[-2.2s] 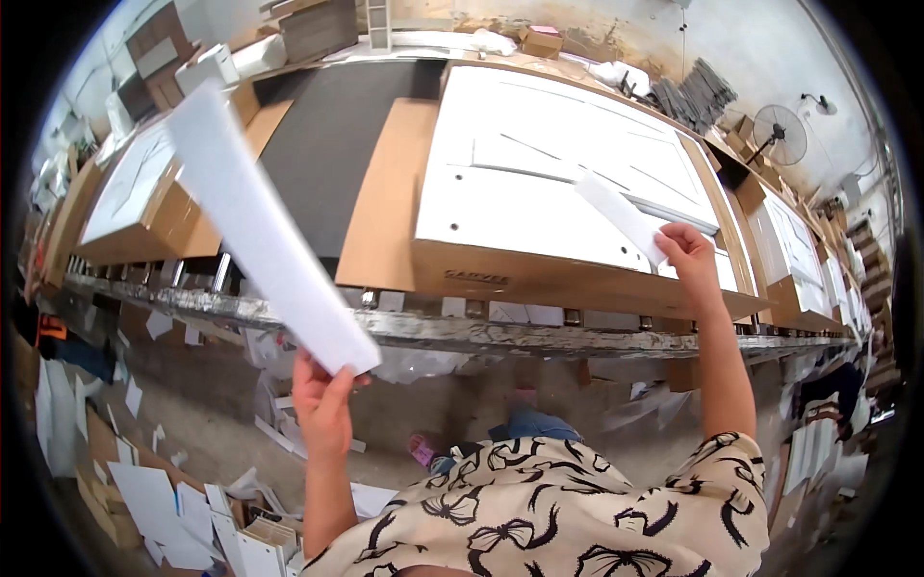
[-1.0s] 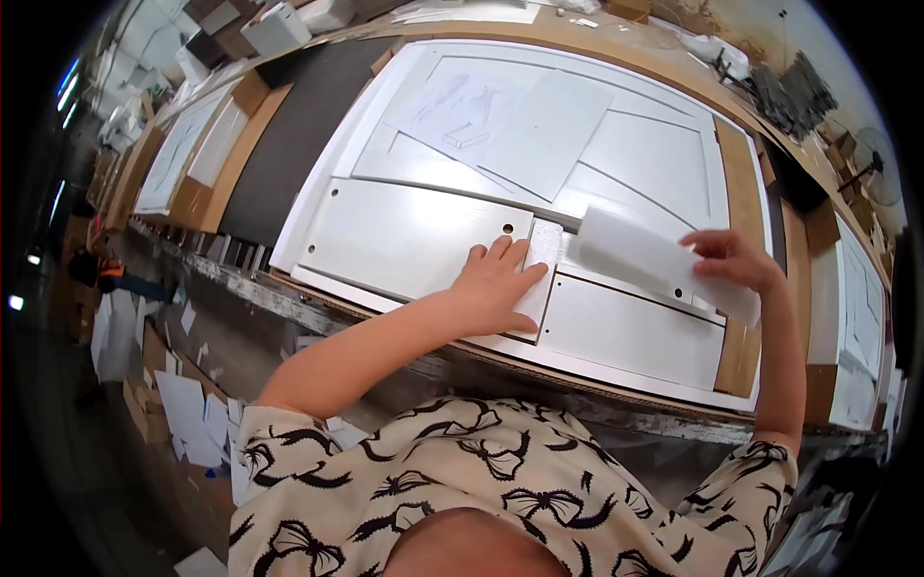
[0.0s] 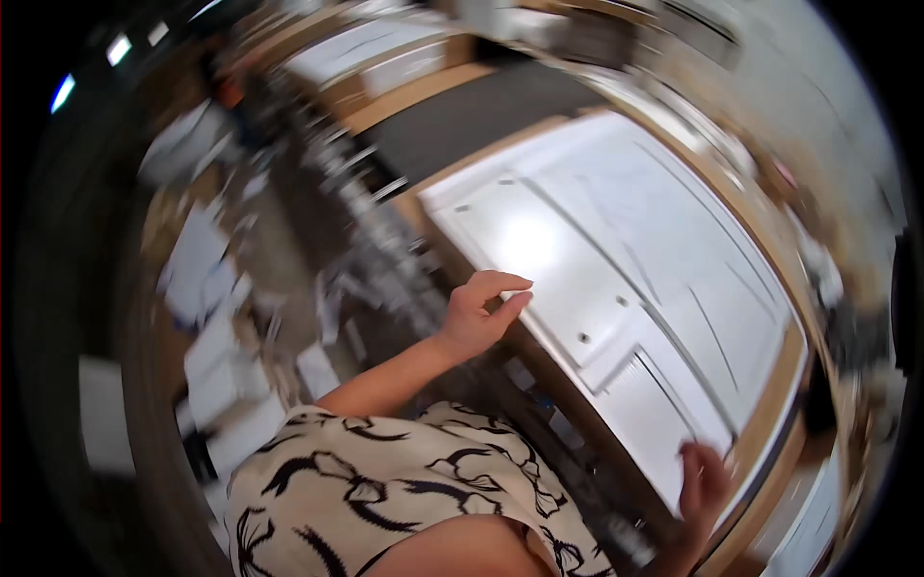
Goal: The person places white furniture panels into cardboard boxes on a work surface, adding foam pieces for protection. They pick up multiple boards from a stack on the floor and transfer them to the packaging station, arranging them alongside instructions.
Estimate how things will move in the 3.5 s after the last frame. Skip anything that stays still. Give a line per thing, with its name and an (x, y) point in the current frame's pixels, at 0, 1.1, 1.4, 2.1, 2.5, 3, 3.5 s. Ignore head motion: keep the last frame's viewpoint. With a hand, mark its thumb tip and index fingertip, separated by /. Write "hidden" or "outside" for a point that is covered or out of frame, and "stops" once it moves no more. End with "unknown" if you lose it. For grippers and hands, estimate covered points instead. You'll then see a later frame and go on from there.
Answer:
large white foam sheet: hidden outside outside outside outside outside (594, 439)
left hand: (522, 297)/(524, 283) (390, 498)/(394, 499) (442, 551)/(449, 550) (408, 559)/(408, 565) outside outside/(333, 576) (590, 468)/(576, 429)
right hand: (689, 455)/(687, 450) (458, 303)/(472, 298) (461, 278)/(471, 272) (533, 508)/(537, 503) (472, 548)/(473, 544) (375, 554)/(374, 538) (668, 367)/(671, 337)

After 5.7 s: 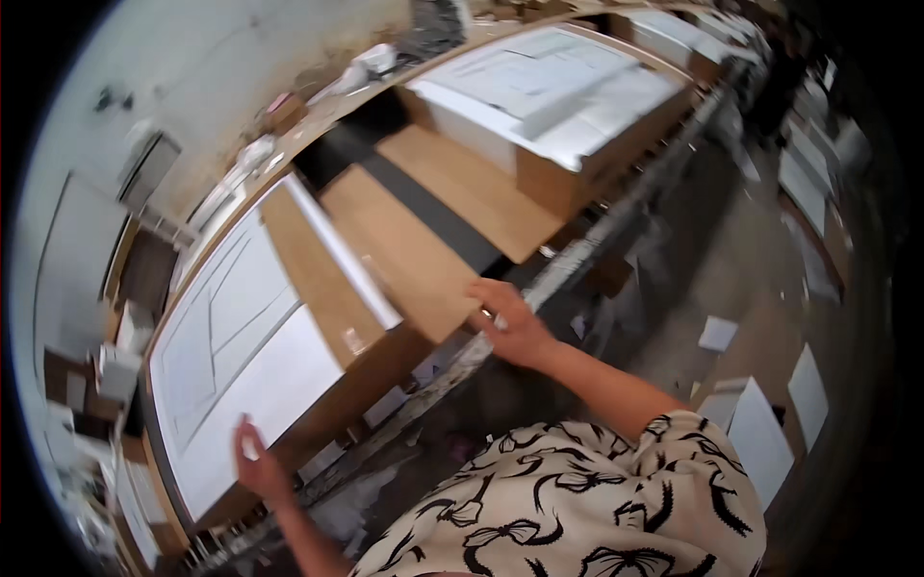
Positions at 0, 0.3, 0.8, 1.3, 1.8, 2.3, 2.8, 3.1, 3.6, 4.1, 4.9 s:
left hand: (250, 429)/(242, 419) (603, 363)/(612, 346) (651, 415)/(665, 409) (553, 395)/(564, 390) (576, 455)/(587, 449) (572, 531)/(578, 525) outside outside outside outside outside
right hand: (476, 315)/(469, 292) (683, 420)/(683, 421) (574, 542)/(569, 546) (587, 515)/(589, 514) (511, 565)/(504, 564) outside/(447, 576) outside outside outside outside outside

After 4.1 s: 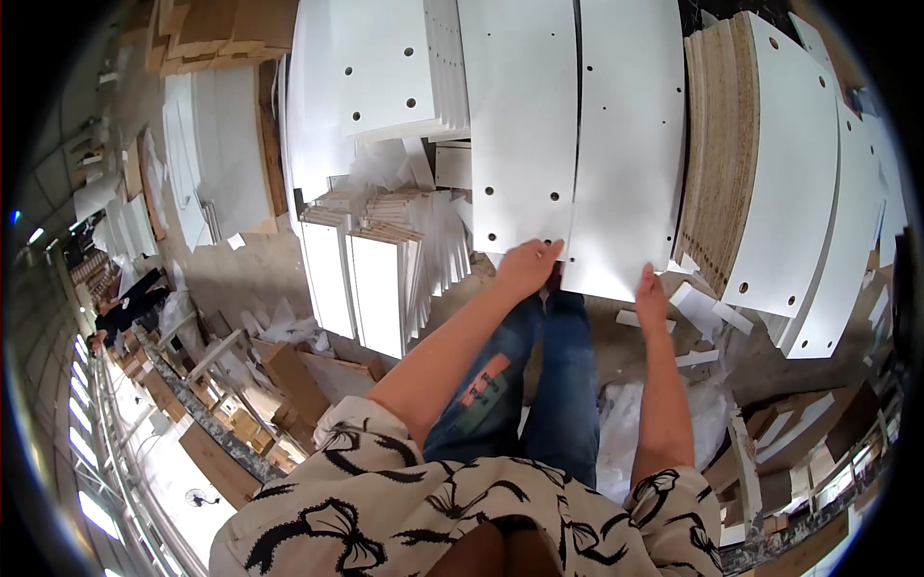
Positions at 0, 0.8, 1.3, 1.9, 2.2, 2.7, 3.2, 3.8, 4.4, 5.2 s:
long white panel with small holes: (628, 137) (518, 125) (514, 84) stops
white four-hole panel: (790, 166) (790, 166) (763, 193) (740, 255) (744, 257) (750, 260) (718, 302) (407, 253) (481, 196) (461, 163)
white four-hole panel: (845, 245) (845, 245) (845, 245) (845, 245) (840, 259) (829, 278) (715, 192) (561, 131) hidden hidden
small white grooved panels: (377, 293) (377, 293) (377, 293) (377, 293) (377, 293) (377, 293) (377, 293) (377, 293) (377, 293) (356, 294)
left hand: (559, 246)/(539, 251) (506, 229)/(479, 209) (702, 255)/(678, 234) (678, 293)/(663, 293) unknown
right hand: (648, 267)/(641, 282) (569, 269)/(585, 262) (701, 315)/(746, 301) (756, 355)/(806, 333) (774, 336)/(829, 312) (742, 357)/(802, 310) (716, 366)/(705, 367) (596, 220)/(598, 240) (582, 194)/(596, 183) (351, 259)/(338, 230)

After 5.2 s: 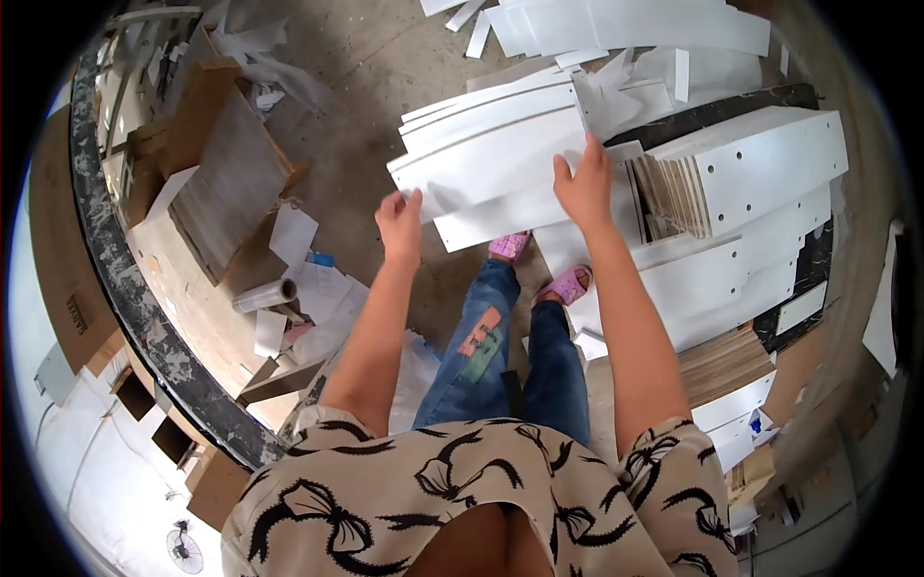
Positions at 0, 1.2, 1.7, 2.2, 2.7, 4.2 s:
long white panel with small holes: (765, 245) (765, 245) (765, 245) (706, 267) (701, 279) (108, 143)
white four-hole panel: (690, 288) (690, 288) (690, 288) (676, 305) (664, 305) (132, 333)
small white grooved panels: (494, 164) (671, 301) (672, 287) (589, 318) (583, 319) (177, 334)
left hand: (420, 195)/(414, 200) (613, 321)/(585, 293) (635, 299)/(614, 272) (529, 318)/(532, 310) (529, 316)/(530, 301) (146, 416)/(163, 381)
right hand: (558, 161)/(584, 137) (706, 293)/(728, 277) (716, 287)/(740, 272) (758, 240)/(770, 241) (756, 248)/(754, 258) unknown

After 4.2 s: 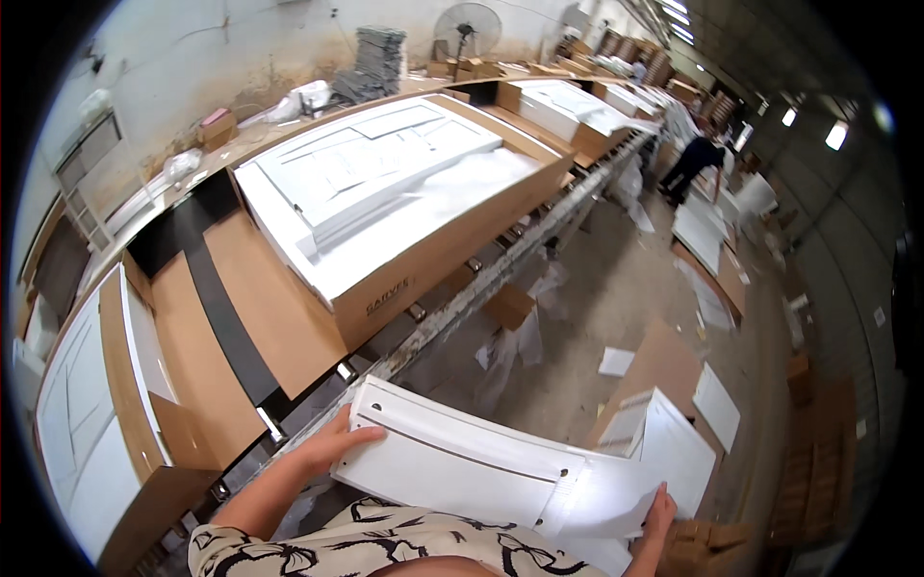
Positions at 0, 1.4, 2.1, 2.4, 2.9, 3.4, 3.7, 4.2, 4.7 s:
long white panel with small holes: (599, 493) (473, 171) (454, 183) (457, 188) (461, 185) (456, 197) (456, 197) (456, 197) hidden
white four-hole panel: (469, 440) (365, 205) (355, 223) (359, 230) (359, 220) (347, 230) (347, 230) (347, 230) (341, 262)
small white grooved panels: (450, 469) (374, 241) (372, 261) (380, 266) (375, 249) (373, 249) (370, 250) (372, 255) (469, 183)
left hand: (383, 431)/(373, 407) (306, 237)/(304, 259) (309, 263)/(308, 292) (326, 271)/(293, 295) (296, 291)/(259, 290) (384, 257)/(352, 232) (375, 256)/(340, 229) (331, 277)/(288, 281) (437, 233)/(426, 221)
right hand: (664, 483)/(651, 500) (507, 143)/(518, 155) (498, 160)/(510, 169) (497, 164)/(506, 174) (485, 169)/(497, 173) (498, 175)/(498, 172) (492, 176)/(481, 163) (418, 257)/(355, 232) (509, 189)/(465, 167)

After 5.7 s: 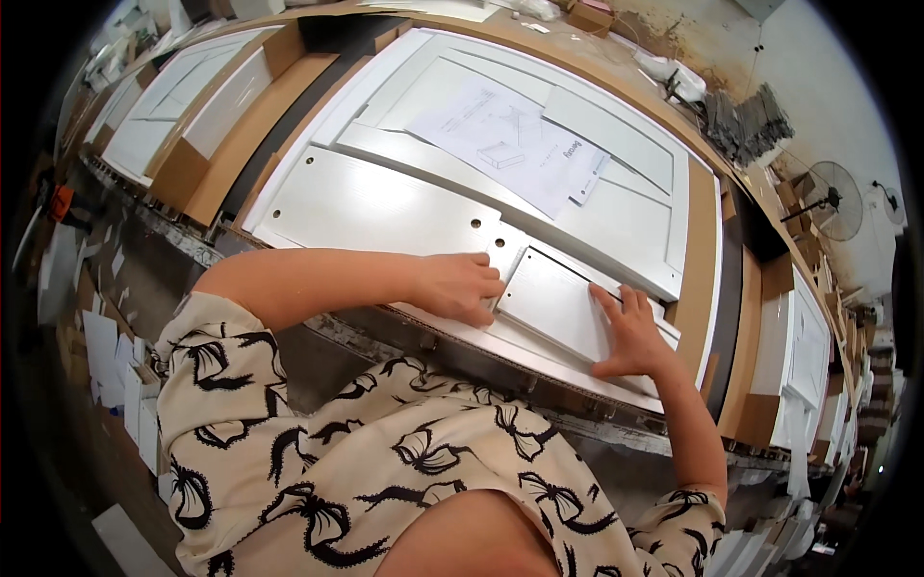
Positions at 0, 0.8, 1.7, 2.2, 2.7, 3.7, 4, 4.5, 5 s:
white four-hole panel: (383, 216) (342, 229) hidden hidden hidden hidden hidden hidden hidden
small white foam piece: hidden hidden hidden hidden hidden hidden (257, 285) (218, 297) (217, 289)
left hand: (473, 314)/(475, 315) (485, 321)/(493, 285) (291, 433)/(288, 431) (252, 404)/(254, 408) (202, 326)/(205, 328) (210, 299)/(210, 297) (221, 277)/(226, 281) (217, 291)/(222, 293) (215, 283)/(220, 285)
right hand: (604, 367)/(599, 288) (619, 315)/(629, 299) (258, 331)/(249, 323) (231, 295)/(233, 291) (268, 232)/(275, 232) (328, 249)/(336, 251) (254, 284)/(259, 289) (238, 214)/(243, 212) (246, 224)/(251, 225)

